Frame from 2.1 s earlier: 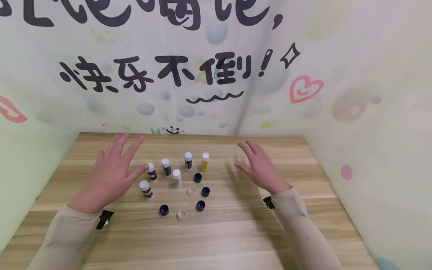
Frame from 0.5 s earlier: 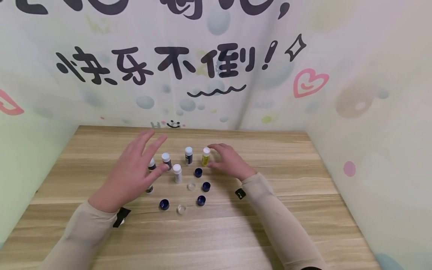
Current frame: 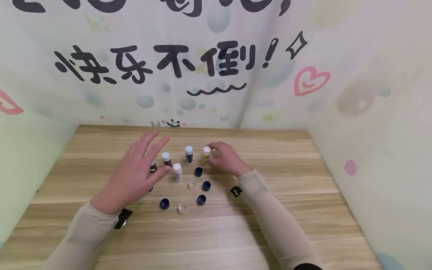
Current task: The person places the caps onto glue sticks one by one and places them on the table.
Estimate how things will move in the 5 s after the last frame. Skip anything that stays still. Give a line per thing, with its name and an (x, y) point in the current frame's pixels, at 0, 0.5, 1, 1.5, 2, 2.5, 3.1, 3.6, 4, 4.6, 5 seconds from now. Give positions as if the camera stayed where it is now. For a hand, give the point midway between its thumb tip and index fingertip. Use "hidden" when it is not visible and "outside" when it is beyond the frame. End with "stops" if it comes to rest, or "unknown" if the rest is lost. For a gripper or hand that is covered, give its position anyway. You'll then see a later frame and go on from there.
yellow glue stick: (207, 156) (206, 156) (208, 155) (208, 155) (212, 157) (217, 157) (220, 160) (222, 163) (222, 173) (220, 181) (222, 180)
left hand: (169, 152) (176, 153) (178, 154) (178, 157) (178, 160) (179, 162) (184, 180) (189, 198) (190, 205) stops
right hand: (205, 154) (204, 155) (205, 156) (204, 157) (208, 159) (213, 160) (216, 163) (217, 167) (219, 175) (217, 182) (218, 182)

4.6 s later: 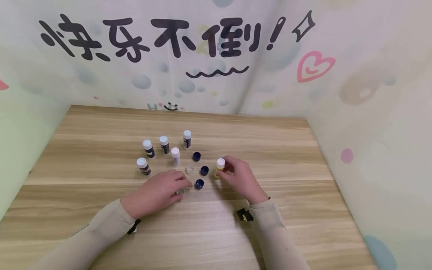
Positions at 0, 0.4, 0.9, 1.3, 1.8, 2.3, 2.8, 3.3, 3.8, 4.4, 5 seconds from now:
clear plastic cap: (180, 192) (181, 191) (188, 174) (195, 164) (199, 161) (205, 163) (204, 161) (205, 158) (206, 160) (208, 161) (209, 162)
left hand: (187, 192) (187, 190) (192, 174) (197, 164) (201, 161) (207, 163) (206, 160) (206, 157) (207, 159) (208, 160) (210, 162)

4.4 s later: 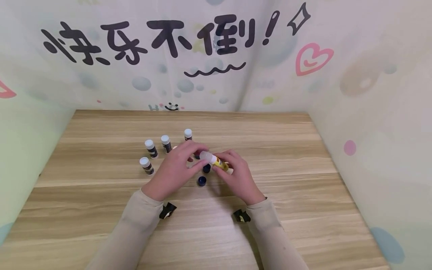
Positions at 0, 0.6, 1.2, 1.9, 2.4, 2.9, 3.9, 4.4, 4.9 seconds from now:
yellow glue stick: (219, 164) (218, 164) (220, 165) (216, 168) (217, 166) (215, 166) (211, 173) (212, 170) (211, 166)

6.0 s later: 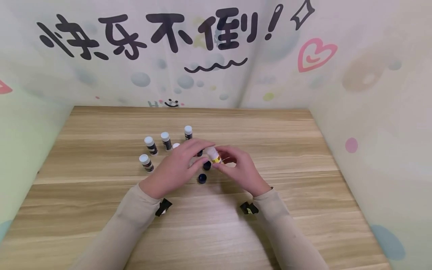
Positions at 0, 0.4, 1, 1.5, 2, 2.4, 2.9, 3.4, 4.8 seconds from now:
yellow glue stick: (217, 160) (232, 158) (261, 153) (270, 154) stops
clear plastic cap: (212, 152) (233, 149) (266, 145) (275, 148) stops
left hand: (211, 152) (204, 151) (188, 154) (176, 156) (160, 153) (141, 149) (137, 154) (146, 161) (149, 166)
right hand: (212, 158) (227, 153) (257, 148) (267, 148) (269, 149) (269, 142) (241, 142) (217, 156) (197, 180)

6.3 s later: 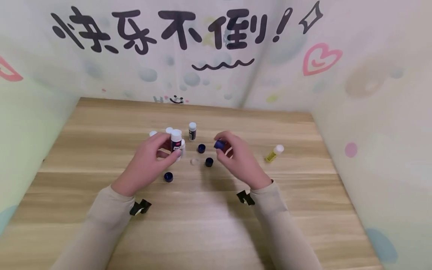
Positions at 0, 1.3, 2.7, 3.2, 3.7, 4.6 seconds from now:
dark blue glue stick: (176, 143) (205, 139) (199, 145) stops
dark blue cap: (220, 145) (227, 129) (212, 133) (209, 136) stops
left hand: (181, 147) (208, 143) (205, 146) stops
right hand: (215, 146) (226, 127) (212, 133) (209, 135) stops

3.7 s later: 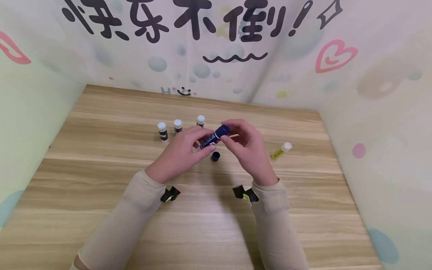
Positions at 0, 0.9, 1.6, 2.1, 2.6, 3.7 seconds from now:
dark blue glue stick: (210, 140) (210, 139) (209, 143) (209, 142) (208, 141) (256, 150)
dark blue cap: (222, 131) (221, 131) (213, 136) (213, 136) (212, 136) (260, 142)
left hand: (217, 141) (215, 142) (214, 146) (215, 146) (213, 147) (207, 152)
right hand: (221, 130) (219, 132) (212, 135) (212, 134) (210, 134) (251, 141)

